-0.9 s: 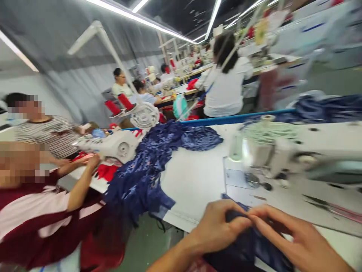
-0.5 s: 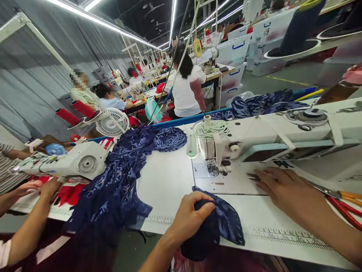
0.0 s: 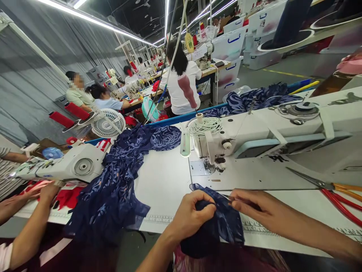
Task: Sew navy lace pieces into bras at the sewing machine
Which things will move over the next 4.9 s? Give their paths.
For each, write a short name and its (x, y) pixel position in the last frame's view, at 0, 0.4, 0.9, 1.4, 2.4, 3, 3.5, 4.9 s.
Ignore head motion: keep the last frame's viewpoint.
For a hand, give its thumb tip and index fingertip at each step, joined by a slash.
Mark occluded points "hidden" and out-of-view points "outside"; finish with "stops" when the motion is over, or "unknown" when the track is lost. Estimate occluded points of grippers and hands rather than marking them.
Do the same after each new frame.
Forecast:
navy patterned lace cup piece: (215, 223) (218, 221) (179, 216) (178, 160) (177, 154) stops
pink thread snips: (233, 199) (229, 187) (267, 184) stops
left hand: (213, 206)/(215, 206) (211, 206)/(213, 206) (185, 185)/(188, 189) (196, 171)/(200, 170) (199, 171)/(200, 175) (199, 168)/(204, 171) (196, 170)/(203, 171) (193, 174)/(205, 170)
right hand: (232, 200)/(239, 205) (229, 190)/(234, 194) (234, 187)/(226, 182) (230, 185)/(221, 187) (221, 178)/(212, 174) (220, 173)/(215, 177) (227, 173)/(221, 179) (230, 167)/(223, 171)

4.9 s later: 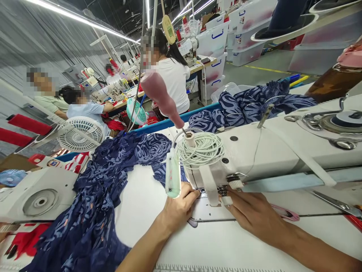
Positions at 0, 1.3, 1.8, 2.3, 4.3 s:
navy patterned lace cup piece: (163, 174) hidden hidden outside outside

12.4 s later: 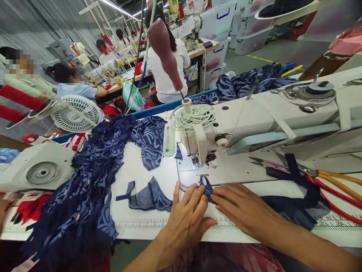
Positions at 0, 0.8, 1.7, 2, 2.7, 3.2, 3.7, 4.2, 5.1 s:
navy lace bra band: (207, 193) (205, 189) (204, 187) (205, 187) (204, 187) (205, 191) (209, 196) (218, 201) (216, 195)
left hand: (217, 220)/(208, 197) (214, 219)/(208, 193) (212, 213)/(209, 192) (211, 212)/(209, 192) (208, 209)/(208, 193) (197, 193)/(199, 195) (208, 202)/(207, 201) (225, 206)/(217, 212) (217, 205)/(215, 203)
right hand: (218, 203)/(210, 197) (219, 198)/(208, 191) (220, 198)/(207, 192) (220, 198)/(208, 191) (218, 198)/(206, 192) (221, 195)/(208, 194) (216, 196)/(210, 181) (222, 202)/(216, 188) (219, 198)/(216, 183)

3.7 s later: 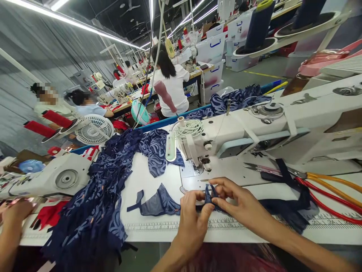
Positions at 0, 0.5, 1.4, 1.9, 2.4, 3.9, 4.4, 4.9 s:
navy lace bra band: (209, 198) (215, 200) (213, 195) (213, 197) (212, 196) (177, 212) (200, 211) (203, 214)
left hand: (207, 202)/(206, 201) (218, 201)/(214, 210) (213, 202)/(212, 201) (210, 196)/(210, 205) (211, 197)/(211, 206) (174, 197)/(171, 207) (205, 196)/(203, 201) (209, 198)/(205, 203)
right hand: (213, 196)/(208, 184) (216, 198)/(212, 187) (214, 195)/(212, 184) (216, 192)/(220, 197) (212, 193)/(215, 194) (272, 189)/(264, 184) unknown

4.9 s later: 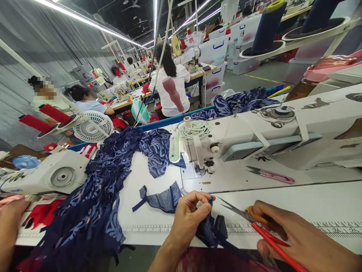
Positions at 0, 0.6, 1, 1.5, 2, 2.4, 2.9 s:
navy lace bra band: (206, 219) (210, 223) (211, 224) (183, 210) (192, 212) (205, 202) (217, 203)
pink thread snips: (271, 175) (271, 175) (271, 175) (271, 175) (271, 175) (271, 175) (255, 170)
large scissors with red and orange handles: hidden (239, 214) (241, 219) (264, 205) (301, 182) (301, 182) hidden
left hand: (214, 202)/(209, 207) (218, 206)/(212, 210) (221, 208)/(214, 214) (179, 196)/(179, 204) (197, 198)/(197, 199) (186, 203)/(192, 195) (224, 231)/(221, 202)

